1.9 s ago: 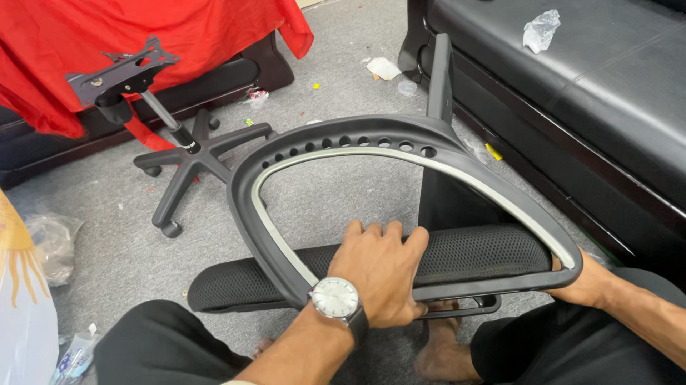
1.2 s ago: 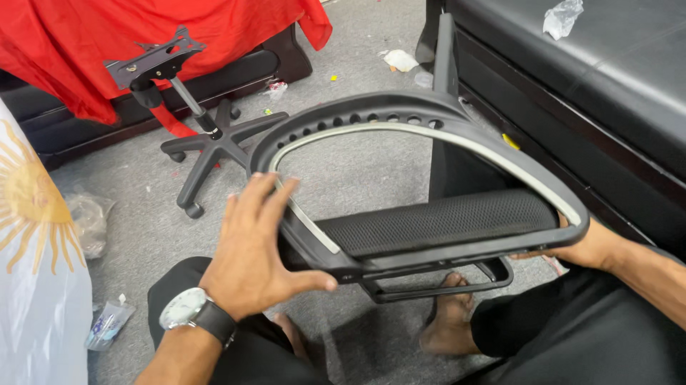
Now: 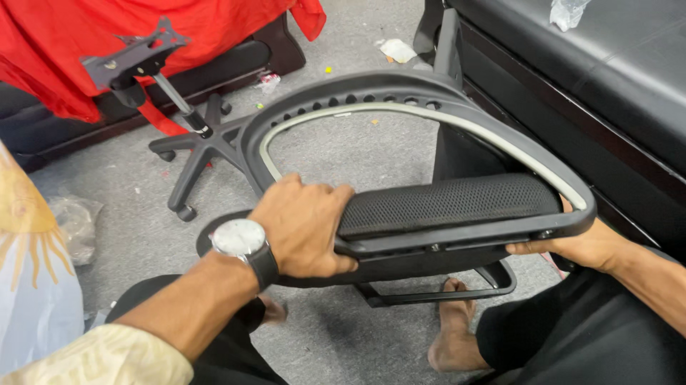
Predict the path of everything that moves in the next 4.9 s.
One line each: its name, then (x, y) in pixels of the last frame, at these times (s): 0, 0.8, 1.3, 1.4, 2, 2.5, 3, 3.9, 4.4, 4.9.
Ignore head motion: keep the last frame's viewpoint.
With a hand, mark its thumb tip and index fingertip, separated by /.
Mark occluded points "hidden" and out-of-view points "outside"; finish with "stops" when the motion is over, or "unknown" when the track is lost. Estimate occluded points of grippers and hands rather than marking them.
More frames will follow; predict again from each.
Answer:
black office chair seat with armrests and backrest: (397, 219) (388, 233) (409, 236) (411, 238) (407, 228) (399, 224) (402, 222) (398, 227) (398, 226) (401, 220)
black-handled screwdriver: hidden (537, 249) (558, 265) (562, 255) (592, 190) (464, 203) (451, 197) (459, 199) (460, 188) (484, 194)
left hand: (352, 267)/(338, 207) (356, 302)/(338, 241) (412, 296)/(390, 210) (406, 295)/(390, 212) (386, 265)/(369, 227) (380, 259)/(371, 202) (387, 259)/(375, 195) (376, 263)/(381, 196) (359, 252)/(369, 180) (357, 246)/(369, 161)
right hand: (513, 250)/(513, 203) (493, 247)/(491, 204) (505, 256)/(514, 236) (509, 270)/(514, 254) (567, 191)/(577, 182) (440, 265)/(445, 197) (451, 263)/(451, 206) (450, 263)/(457, 210) (451, 251)/(455, 199) (469, 252)/(479, 192)

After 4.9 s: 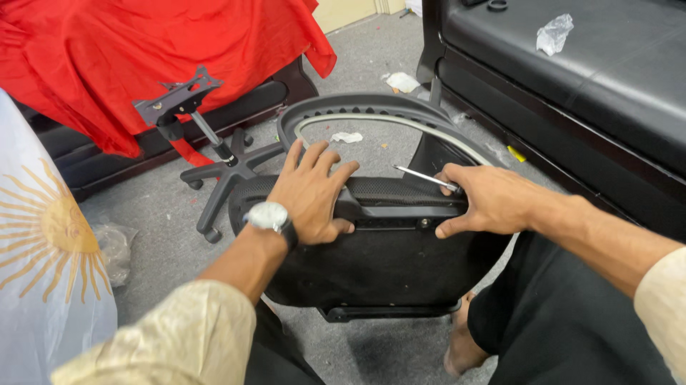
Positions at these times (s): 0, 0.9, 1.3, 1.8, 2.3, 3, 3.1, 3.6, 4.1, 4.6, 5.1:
black office chair seat with armrests and backrest: (384, 209) (391, 219) (387, 212) (393, 206) (383, 223) (372, 208) (370, 203) (355, 198) (353, 197) (345, 191) (339, 192)
black-handled screwdriver: (450, 186) (552, 222) (545, 230) (556, 217) (548, 211) (528, 203) (526, 202) (515, 176) (499, 165) (508, 204) (490, 186)
left hand: (349, 230)/(355, 162) (331, 243)/(282, 175) (314, 235)/(277, 184) (339, 226)/(291, 196) (345, 261)/(276, 247) (318, 223)/(277, 187) (318, 209)/(251, 145) (348, 239)/(342, 167) (370, 232)/(357, 148) (366, 212)/(332, 166) (358, 209)/(346, 160)
right hand: (440, 232)/(448, 186) (510, 246)/(536, 223) (501, 243)/(522, 228) (526, 198)/(545, 208) (516, 196)/(522, 208) (494, 185)/(516, 196) (491, 182)/(516, 195) (479, 157)/(503, 168) (472, 144)/(486, 163) (499, 185)/(493, 191) (473, 161)/(478, 157)

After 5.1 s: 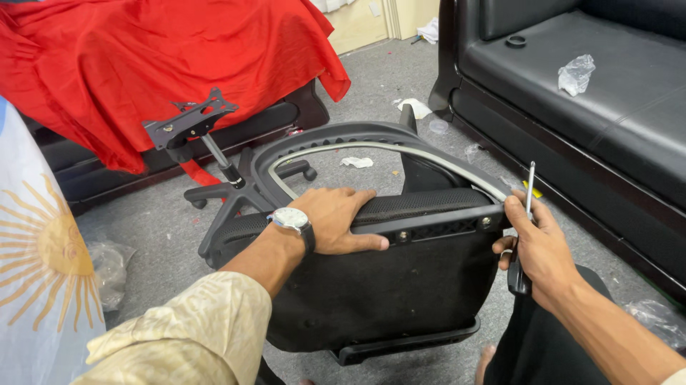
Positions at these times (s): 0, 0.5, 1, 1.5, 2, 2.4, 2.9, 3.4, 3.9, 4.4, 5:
black office chair seat with armrests and backrest: (362, 225) (367, 224) (365, 229) (362, 227) (358, 231) (353, 228) (360, 229) (364, 242) (374, 230) stops
black-handled screwdriver: (525, 227) (528, 224) (517, 223) (525, 243) (447, 215) (451, 216) (468, 225) (481, 227) (482, 202) (472, 201) (439, 295)
left hand: (385, 248)/(371, 191) (384, 244)/(374, 182) (416, 227)/(388, 183) (410, 223)/(382, 185) (378, 262)/(367, 184) (312, 257)/(337, 189) (317, 253)/(333, 170) (318, 255)/(290, 219) (339, 245)/(284, 243) (334, 243)/(313, 194) (315, 231)/(294, 193)
right hand: (509, 200)/(510, 194) (507, 198)/(509, 192) (497, 198)/(500, 191) (492, 240)/(503, 214) (420, 221)/(428, 190) (424, 223)/(433, 192) (437, 224)/(447, 193) (449, 237)/(462, 208) (454, 210)/(462, 183) (446, 208)/(454, 180) (418, 286)/(423, 276)

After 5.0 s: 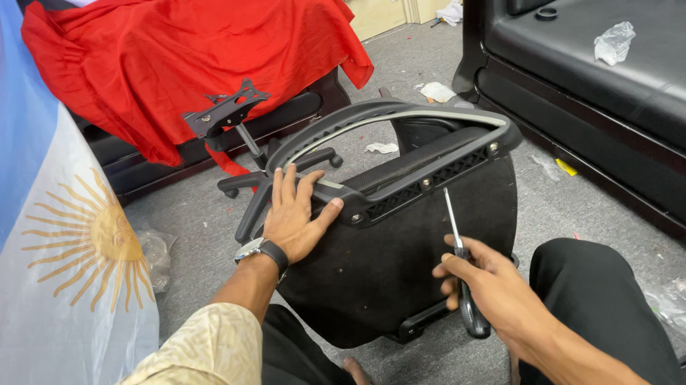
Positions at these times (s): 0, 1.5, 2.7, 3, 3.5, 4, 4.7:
black-handled screwdriver: (462, 259) (395, 276) (388, 271) (391, 269) (377, 273) (387, 269) (374, 271)
left hand: (341, 204)/(320, 171) (343, 200)/(289, 203) (349, 207)/(289, 205) (350, 227)/(291, 208) stops
right hand: (442, 250)/(446, 244) (411, 274)/(390, 297) (400, 267)/(381, 292) (394, 271)/(388, 290) (390, 271)/(350, 288) (389, 265)/(384, 297) (397, 274)/(357, 269)

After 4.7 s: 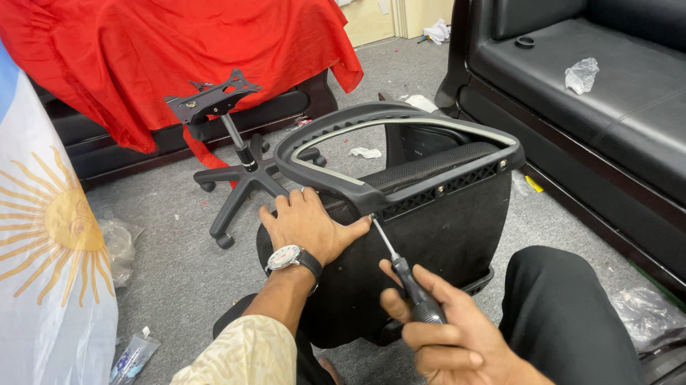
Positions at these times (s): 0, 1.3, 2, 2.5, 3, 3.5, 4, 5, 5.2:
black-handled screwdriver: (401, 267) (410, 260) (404, 268) (407, 257) (410, 261) (410, 255) stops
right hand: (422, 272)/(386, 264) (413, 263)/(409, 282) (418, 266)/(382, 279) (424, 260)/(393, 273) (429, 265)/(402, 284) (416, 261)/(419, 278) (434, 257)/(401, 269) (424, 256)/(415, 289) (419, 257)/(419, 285)

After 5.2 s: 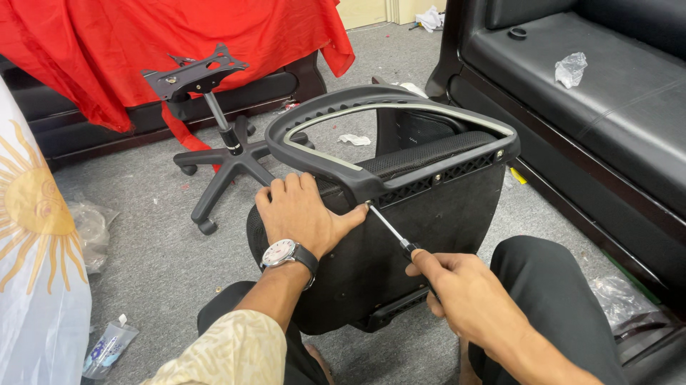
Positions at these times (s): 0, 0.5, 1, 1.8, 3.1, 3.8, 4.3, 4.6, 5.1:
right hand: (416, 250)/(415, 279) (437, 252)/(411, 266) (430, 252)/(397, 261) (424, 263)/(438, 261) (426, 256)/(401, 278) (416, 261)/(425, 268) (437, 262)/(414, 275) (428, 259)/(398, 264) (431, 259)/(412, 280)

